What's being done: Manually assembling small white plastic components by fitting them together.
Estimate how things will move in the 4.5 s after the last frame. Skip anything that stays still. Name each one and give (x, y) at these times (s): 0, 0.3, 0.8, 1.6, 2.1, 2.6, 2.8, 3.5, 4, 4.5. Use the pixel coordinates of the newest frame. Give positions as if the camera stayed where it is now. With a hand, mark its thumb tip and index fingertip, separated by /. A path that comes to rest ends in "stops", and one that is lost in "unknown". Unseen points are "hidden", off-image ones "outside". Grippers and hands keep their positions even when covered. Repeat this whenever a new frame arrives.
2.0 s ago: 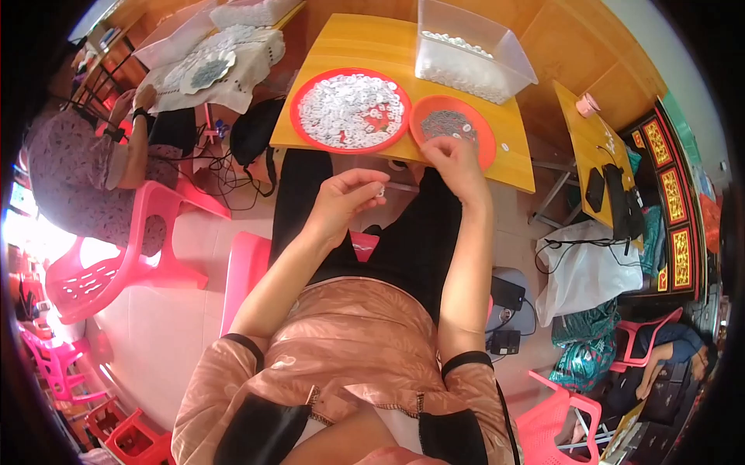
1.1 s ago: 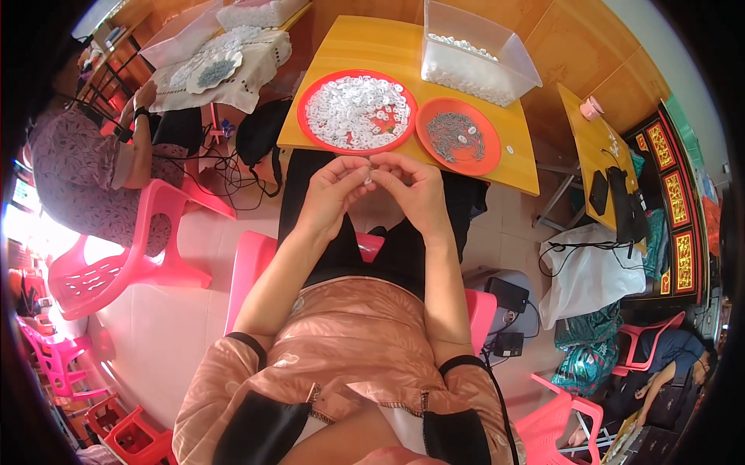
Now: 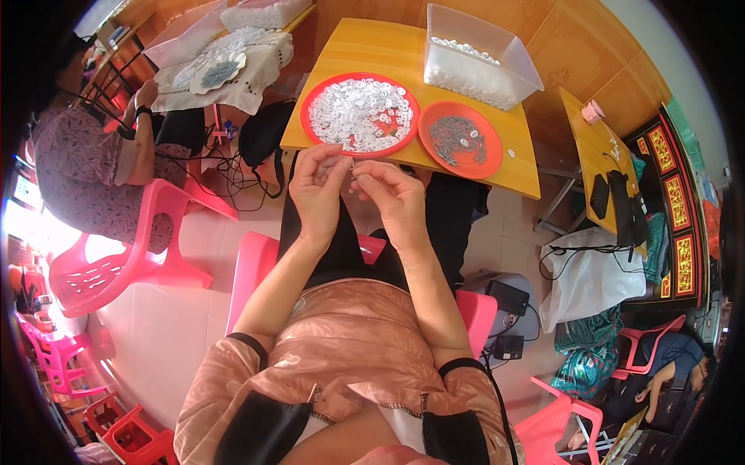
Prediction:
small white plastic base piece: (352, 166) (354, 169) (368, 167) (364, 168) (365, 169) (366, 167) (367, 167) (363, 165) (360, 163) (350, 159)
left hand: (349, 162)/(341, 149) (356, 164)/(346, 145) (364, 165)/(369, 161) (360, 166)/(363, 158) (362, 168)/(364, 159) (363, 171)/(365, 161) (361, 168)/(363, 160) (348, 159)/(349, 153) (354, 162)/(357, 154) (342, 160)/(347, 149)
right hand: (366, 177)/(360, 170) (366, 176)/(359, 168) (383, 168)/(373, 162) (379, 168)/(373, 162) (379, 167)/(372, 163) (377, 171)/(372, 165) (376, 169)/(371, 165) (377, 177)/(362, 154) (400, 173)/(386, 154) (426, 155)/(422, 159)

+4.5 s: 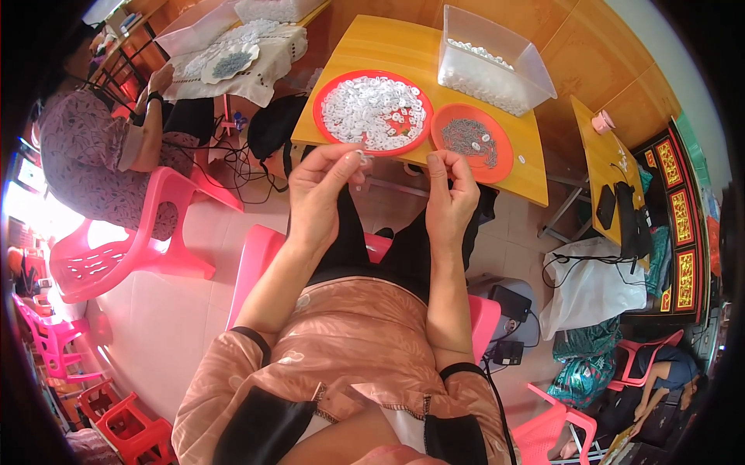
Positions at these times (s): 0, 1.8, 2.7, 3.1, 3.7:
small white plastic base piece: (363, 157) (372, 171) (326, 137) (341, 145) (372, 166)
left hand: (355, 157)/(360, 147) (363, 170)/(373, 158) (316, 139)/(326, 129) (335, 144)/(342, 138) (370, 164)/(373, 154)
right hand: (439, 157)/(434, 160) (398, 125)/(398, 127) (384, 127)/(389, 123) (386, 123)/(385, 121) (403, 162)/(391, 156)

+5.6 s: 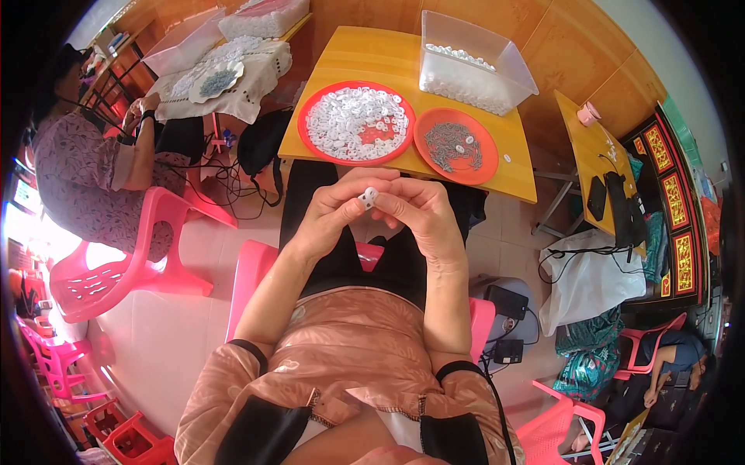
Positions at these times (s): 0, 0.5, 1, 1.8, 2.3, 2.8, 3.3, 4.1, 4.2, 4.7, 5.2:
small white plastic base piece: (364, 201) (364, 194) (353, 185) (360, 189) (355, 183) (353, 172) (462, 17) hidden hidden hidden hidden
round white plastic cap: (370, 194) (365, 187) (355, 179) (361, 186) (357, 179) (353, 170) (462, 17) hidden hidden hidden hidden
left hand: (368, 201)/(389, 184) (360, 191)/(380, 176) (346, 179)/(370, 165) (348, 180)/(382, 175) (345, 177)/(376, 169) (360, 174)/(372, 171) (458, 29)/(460, 42) (490, 456)/outside (475, 462)/outside (503, 432)/(498, 447) (468, 461)/outside
right hand: (382, 196)/(376, 199) (379, 188)/(368, 195) (357, 192)/(370, 187) (357, 195)/(371, 196) (356, 194)/(366, 190) (377, 184)/(374, 207) (419, 212)/(410, 234) (511, 187)/(488, 211) (505, 185)/(484, 209) (497, 183)/(477, 209) (491, 182)/(472, 209)

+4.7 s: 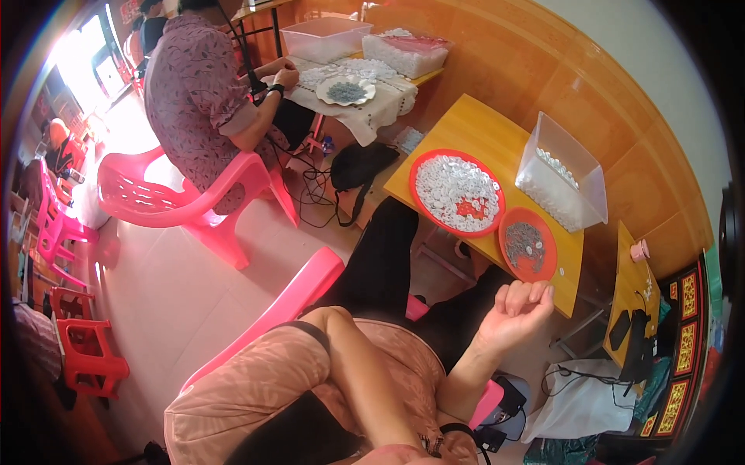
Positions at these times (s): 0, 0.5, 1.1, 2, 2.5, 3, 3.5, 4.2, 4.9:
small white plastic base piece: hidden hidden hidden hidden hidden hidden (469, 263) (466, 278) (465, 279)
left hand: outside outside (431, 462)/outside (462, 199)/(463, 196) (461, 200)/(461, 195) (469, 196)/(471, 191) (467, 257)/(471, 248) (464, 271)/(471, 265) (464, 273)/(470, 268)
right hand: (557, 286)/(535, 301) (552, 283)/(531, 299) (550, 282)/(530, 297) (567, 287)/(545, 300) (597, 304)/(577, 311) (548, 442)/(524, 433) outside (554, 257)/(556, 260) (542, 259)/(542, 261)

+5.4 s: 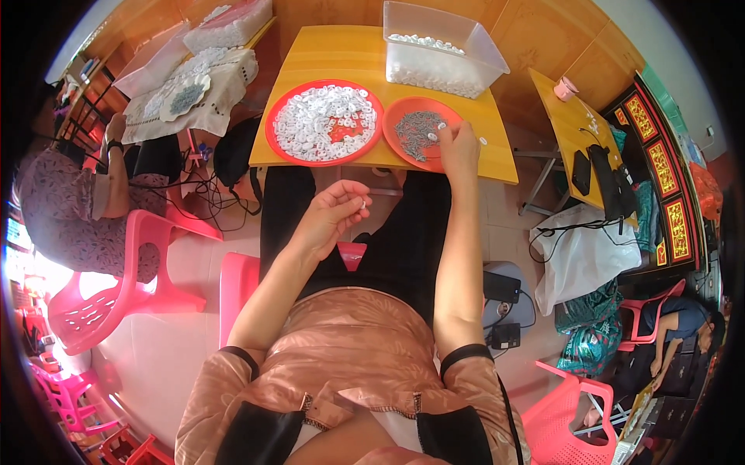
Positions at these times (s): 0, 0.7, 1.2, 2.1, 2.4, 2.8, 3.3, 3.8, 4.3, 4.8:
small white plastic base piece: (364, 202) (346, 191) (347, 184) (340, 179) (339, 178) (343, 179) (337, 175) stops
left hand: (364, 200)/(366, 190) (348, 189)/(341, 158) (342, 180)/(347, 181) (340, 180)/(341, 174) (342, 180)/(341, 175) (344, 182)/(345, 179) (336, 178)/(337, 175) (326, 174)/(326, 174) stops
right hand: (448, 131)/(453, 136) (357, 183)/(349, 175) (356, 177)/(351, 168) (358, 180)/(353, 161) (358, 179)/(357, 160) (356, 180)/(366, 178) (357, 174)/(357, 165) (356, 124)/(352, 122) (359, 119)/(356, 114) (353, 171)/(345, 161)

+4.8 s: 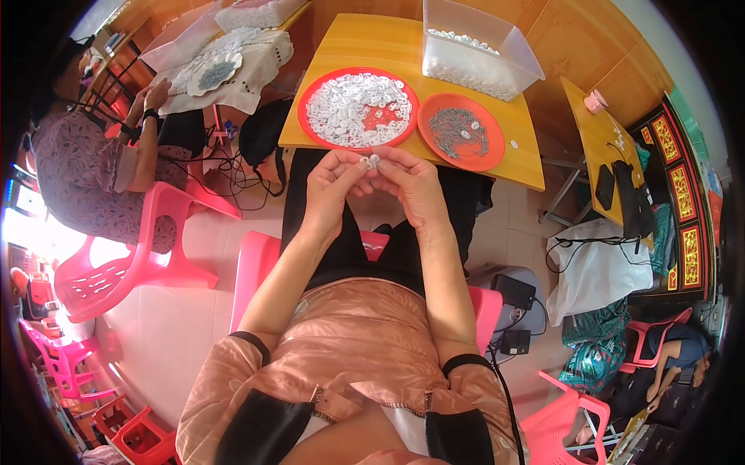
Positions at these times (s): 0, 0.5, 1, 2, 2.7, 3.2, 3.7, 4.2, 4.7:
small white plastic base piece: (364, 162) (362, 162) (364, 163) (370, 178) (364, 171) (366, 172) (357, 166) (363, 167) (367, 171)
round white plastic cap: (375, 160) (377, 156) (373, 159) (375, 172) (369, 167) (368, 166) (360, 162) (365, 165) (368, 168)
left hand: (364, 164)/(363, 161) (364, 163)/(361, 160) (365, 166)/(362, 161) (378, 186)/(389, 162) (374, 177)/(385, 159) (365, 172)/(381, 157) (350, 161)/(371, 147) (356, 164)/(377, 152) (359, 163)/(385, 157)
right hand: (387, 161)/(378, 150) (391, 157)/(384, 148) (385, 162)/(380, 151) (390, 170)/(402, 154) (388, 164)/(393, 155) (383, 164)/(370, 175) (361, 178)/(372, 168) (364, 178)/(377, 170) (360, 178)/(379, 174)

